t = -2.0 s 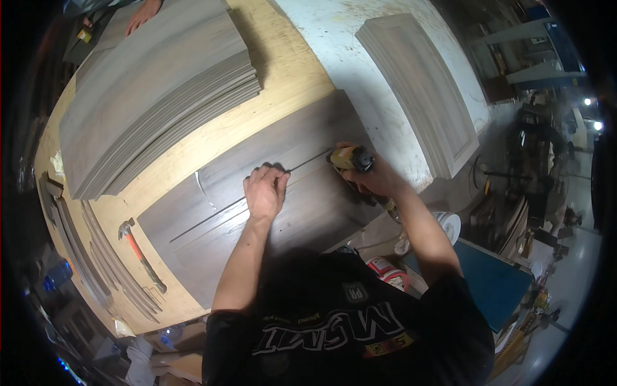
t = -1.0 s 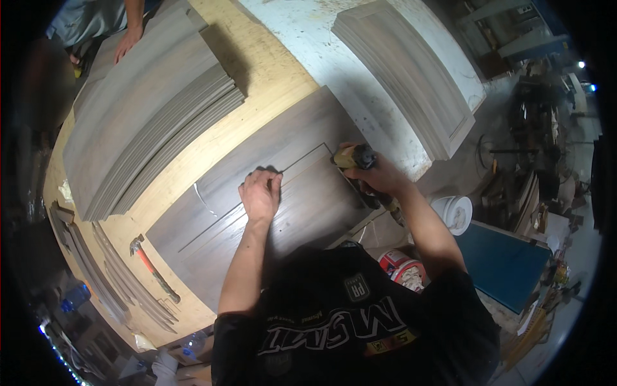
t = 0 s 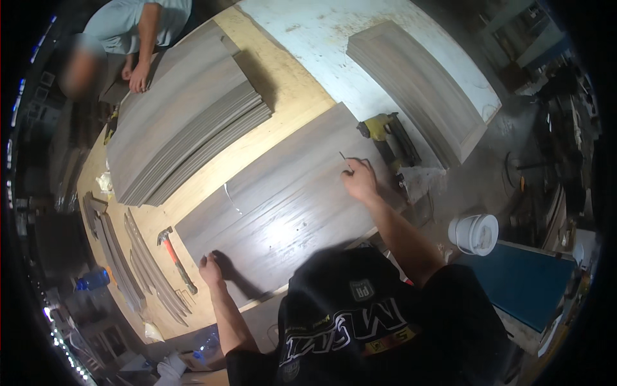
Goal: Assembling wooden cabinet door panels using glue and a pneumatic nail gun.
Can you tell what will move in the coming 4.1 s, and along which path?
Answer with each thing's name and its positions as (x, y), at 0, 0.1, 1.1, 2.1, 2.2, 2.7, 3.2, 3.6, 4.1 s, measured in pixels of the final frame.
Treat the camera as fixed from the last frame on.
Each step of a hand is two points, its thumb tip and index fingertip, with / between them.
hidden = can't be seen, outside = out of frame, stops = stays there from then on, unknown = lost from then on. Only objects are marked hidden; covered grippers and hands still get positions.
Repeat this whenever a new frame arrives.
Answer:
gray wooden cabinet door panel: (281, 224) (278, 222) (301, 239) (292, 207) (291, 210) (291, 216) (286, 216) (286, 215) (287, 222)
left hand: (210, 253)/(206, 253) (200, 255)/(201, 255) (207, 323)/(212, 319) (233, 277)/(228, 283) (232, 278)/(227, 284) (247, 290)/(232, 279) (232, 270)/(222, 270) (221, 265)/(217, 261) (250, 286)/(241, 283)
right hand: (346, 173)/(348, 161) (345, 169)/(347, 156) (394, 215)/(390, 198) (372, 191)/(371, 183) (373, 192)/(371, 183) (384, 199)/(376, 186) (368, 183)/(367, 163) (352, 161)/(355, 148) (371, 165)/(377, 155)

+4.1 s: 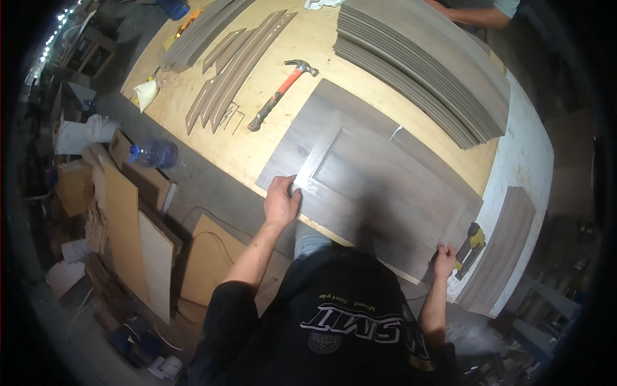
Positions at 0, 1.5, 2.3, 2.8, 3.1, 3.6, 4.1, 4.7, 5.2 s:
yellow pneumatic nail gun: (471, 244) (471, 244) (472, 243) (477, 250) (427, 227) (357, 165) (415, 175) (378, 175) (323, 169)
gray wooden cabinet door panel: (378, 198) (400, 206) (375, 206) (377, 207) (376, 205) (354, 175) (354, 175) (366, 194) (382, 197)
left hand: (299, 192)/(295, 179) (265, 105)/(285, 117) (295, 164)/(285, 157) (299, 165)/(291, 167) (303, 171)/(298, 168) (333, 196)/(326, 163) (314, 201)/(330, 155) (301, 168)/(301, 160) (310, 175)/(304, 174)
right hand: (440, 244)/(446, 244) (480, 264)/(470, 248) (454, 250)/(469, 248) (477, 254)/(485, 242) (434, 235)/(438, 210) (378, 165)/(373, 140) (446, 207)/(436, 173) (367, 185)/(387, 156) (318, 179)/(325, 157)

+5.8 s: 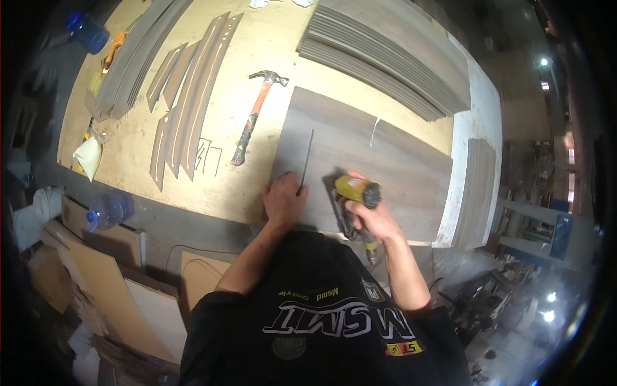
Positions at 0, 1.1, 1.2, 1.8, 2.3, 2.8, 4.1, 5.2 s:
yellow pneumatic nail gun: (355, 196) (406, 237) (406, 237) (439, 219) (433, 167) (422, 161) (468, 209) (463, 213)
gray wooden cabinet door panel: (366, 179) (355, 190) (356, 190) (358, 191) (356, 184) (357, 188) (351, 187) (344, 183)
left hand: (305, 190)/(298, 181) (359, 228)/(372, 211) (359, 228)/(373, 210) (374, 164)/(378, 151) (373, 154)/(371, 154) (375, 155)/(373, 154) (281, 170)/(264, 160) (269, 166)/(257, 171)
right hand: (348, 207)/(347, 175) (387, 245)/(394, 226) (386, 245)/(393, 226) (419, 225)/(426, 206) (413, 177)/(414, 161) (408, 174)/(408, 157) (447, 211)/(447, 198) (442, 214)/(440, 200)

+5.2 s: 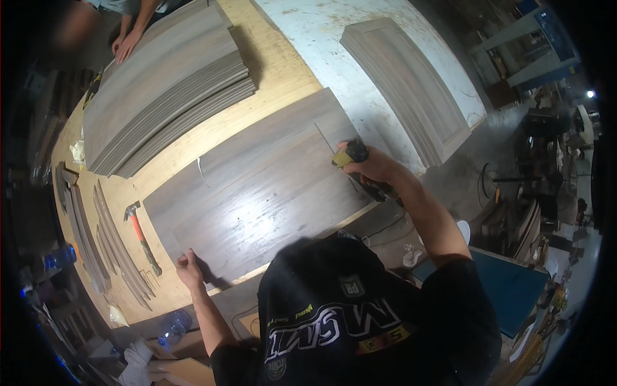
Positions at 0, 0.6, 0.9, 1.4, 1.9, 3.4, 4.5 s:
yellow pneumatic nail gun: (353, 158) (374, 127) stops
gray wooden cabinet door panel: (265, 204) (261, 202) (257, 207) (241, 206) (279, 251) (425, 112) (412, 95)
left hand: (189, 251)/(189, 259) (189, 250)/(187, 257) (184, 233)/(181, 235) (143, 278)/(162, 266) (213, 314)/(211, 304) (396, 105)/(394, 108) (393, 118)/(388, 129)
right hand: (347, 170)/(340, 152) (351, 133)/(357, 111) (323, 148)/(330, 134) (364, 131)/(357, 128) (396, 206)/(386, 201) (459, 190)/(457, 182) (444, 176)/(437, 167)

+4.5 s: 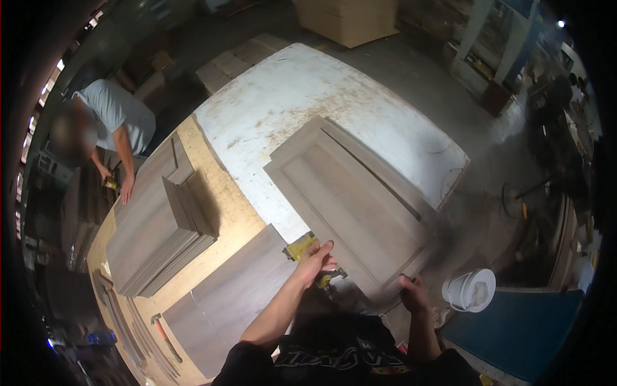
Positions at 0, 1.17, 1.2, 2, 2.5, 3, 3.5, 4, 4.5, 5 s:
gray wooden cabinet door panel: (347, 207) (349, 196) (349, 196) (354, 197) (351, 230) (250, 326) stops
gray wooden cabinet door panel: (371, 160) (371, 160) (371, 160) (371, 160) (371, 160) (371, 160) (371, 160) (371, 160) (350, 193) (300, 254)
left hand: (330, 241)/(329, 251) (333, 224)/(334, 233) (333, 224)/(334, 233) (344, 228)/(346, 236) (319, 256)/(320, 258) (245, 364)/(256, 362) (240, 344)/(247, 347) (271, 210)/(267, 204) (270, 174)/(263, 172) (199, 272)/(201, 264)
right hand: (403, 278)/(398, 267) (404, 260)/(399, 253) (403, 260)/(398, 254) (410, 245)/(407, 256) (434, 268)/(431, 263) (282, 295)/(282, 284) (340, 274)/(346, 261) (421, 239)/(431, 232) (415, 251)/(434, 240) (408, 282)/(410, 276)

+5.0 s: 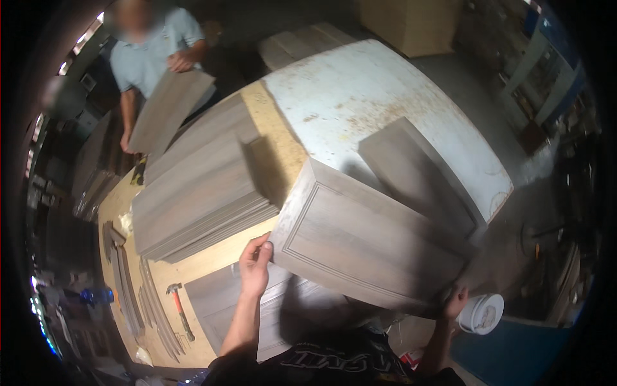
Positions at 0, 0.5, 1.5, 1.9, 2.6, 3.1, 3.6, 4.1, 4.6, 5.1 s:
gray wooden cabinet door panel: (371, 241) (196, 236) (145, 329) (136, 328) (130, 343) (151, 319) (148, 314) (147, 314) (145, 325) (144, 329)
orange-handled claw hammer: (179, 310) hidden hidden (184, 299) (75, 298) (81, 296) (60, 302) (76, 301) (54, 298) (112, 298)
left hand: (269, 244)/(270, 235) (67, 303)/(54, 285) (134, 289)/(126, 283) (197, 316)/(191, 315) (136, 329)/(120, 312) (116, 294)/(99, 274) (120, 288)/(108, 286) (123, 290)/(110, 289) (111, 294)/(94, 286) (108, 296)/(102, 291)
right hand: (455, 285)/(455, 280) (305, 278)/(304, 272) (108, 299)/(95, 281) (102, 304)/(91, 279) (86, 324)/(71, 283) (68, 289)/(66, 259) (62, 312)/(64, 286) (80, 307)/(87, 291) (52, 311)/(54, 256) (97, 307)/(136, 265)

